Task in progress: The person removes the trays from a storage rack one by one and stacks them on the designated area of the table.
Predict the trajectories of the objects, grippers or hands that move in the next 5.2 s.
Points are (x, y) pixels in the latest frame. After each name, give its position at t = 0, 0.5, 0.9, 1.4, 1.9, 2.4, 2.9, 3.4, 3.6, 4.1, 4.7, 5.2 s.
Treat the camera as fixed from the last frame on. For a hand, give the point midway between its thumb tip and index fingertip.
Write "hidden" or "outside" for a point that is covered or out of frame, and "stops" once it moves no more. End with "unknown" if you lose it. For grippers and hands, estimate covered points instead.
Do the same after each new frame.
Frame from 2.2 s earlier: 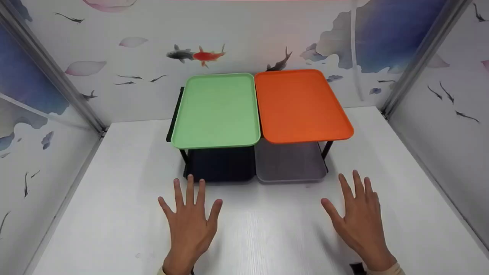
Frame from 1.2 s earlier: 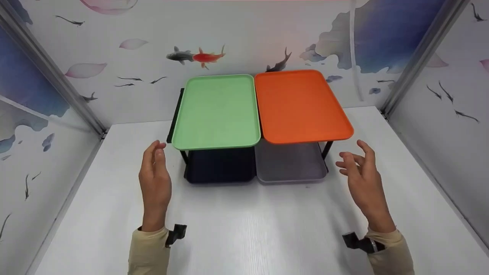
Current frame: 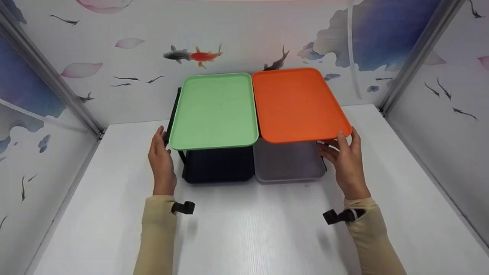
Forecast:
orange tray: (299, 103) (299, 103) (299, 104) (306, 103) (312, 110) (313, 127) (315, 144) (319, 157) (316, 162) (313, 171) (307, 182) (301, 187)
right hand: (346, 128) (341, 126) (340, 127) (356, 128) (376, 137) (385, 148) (395, 157) (400, 163) (397, 165) (392, 169) (386, 170) (378, 171)

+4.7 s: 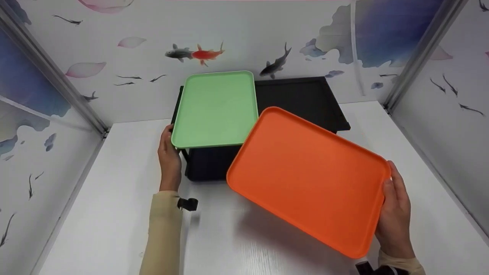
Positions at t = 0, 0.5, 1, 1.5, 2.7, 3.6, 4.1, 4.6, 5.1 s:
orange tray: (309, 180) (303, 185) (294, 193) (288, 200) (280, 210) (278, 213) (275, 215) (275, 217) (272, 219)
right hand: (390, 168) (382, 169) (372, 170) (364, 172) (351, 176) (341, 179) (336, 180) (334, 181) (331, 182)

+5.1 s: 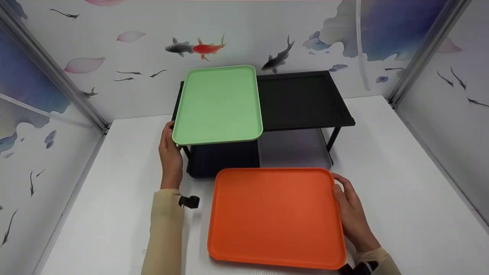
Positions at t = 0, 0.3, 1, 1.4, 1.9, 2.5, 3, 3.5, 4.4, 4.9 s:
right hand: (334, 179) (333, 180) (330, 182) (328, 182) (326, 184) (326, 186) (326, 187) (326, 188) (327, 178) (311, 149)

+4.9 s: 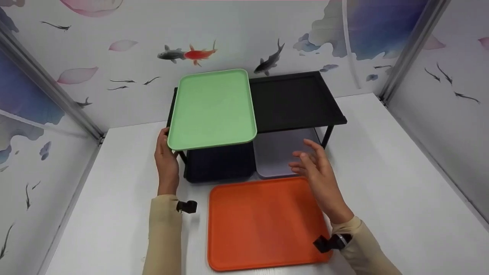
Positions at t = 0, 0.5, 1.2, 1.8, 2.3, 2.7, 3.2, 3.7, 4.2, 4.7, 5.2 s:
light green tray: (213, 108) (213, 108) (213, 108) (214, 108) (225, 110) (236, 111) (255, 116) (274, 121) (289, 126) (292, 132) (294, 138)
right hand: (305, 148) (282, 134) (258, 128) (254, 127) (272, 127) (288, 130) (314, 138) (336, 145) (352, 152) (361, 151) (364, 151)

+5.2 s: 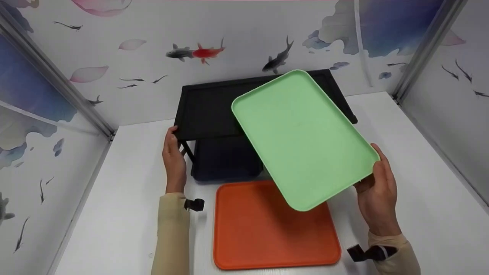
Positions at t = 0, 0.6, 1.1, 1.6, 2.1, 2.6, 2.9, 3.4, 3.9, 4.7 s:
light green tray: (302, 137) (300, 145) (297, 151) (295, 156) (293, 160) (291, 164) (289, 168) (287, 176) (285, 181) (285, 189)
right hand: (375, 152) (375, 153) (375, 153) (374, 153) (372, 153) (370, 154) (367, 155) (364, 156) (362, 156) (359, 157)

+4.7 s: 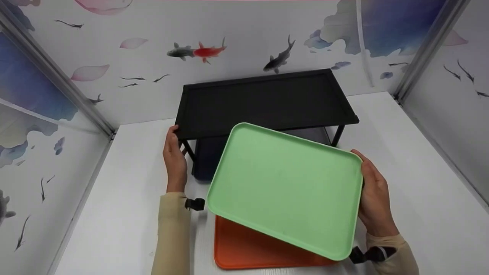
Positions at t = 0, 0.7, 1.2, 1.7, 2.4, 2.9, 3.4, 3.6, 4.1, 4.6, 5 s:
light green tray: (286, 189) (285, 202) (285, 208) (284, 212) (284, 215) (282, 216) (279, 216) (277, 214) (276, 217) stops
right hand: (360, 157) (352, 160) (346, 163) (340, 166) (335, 168) (332, 170) (330, 175) (328, 178) (327, 185) (326, 188) (333, 178)

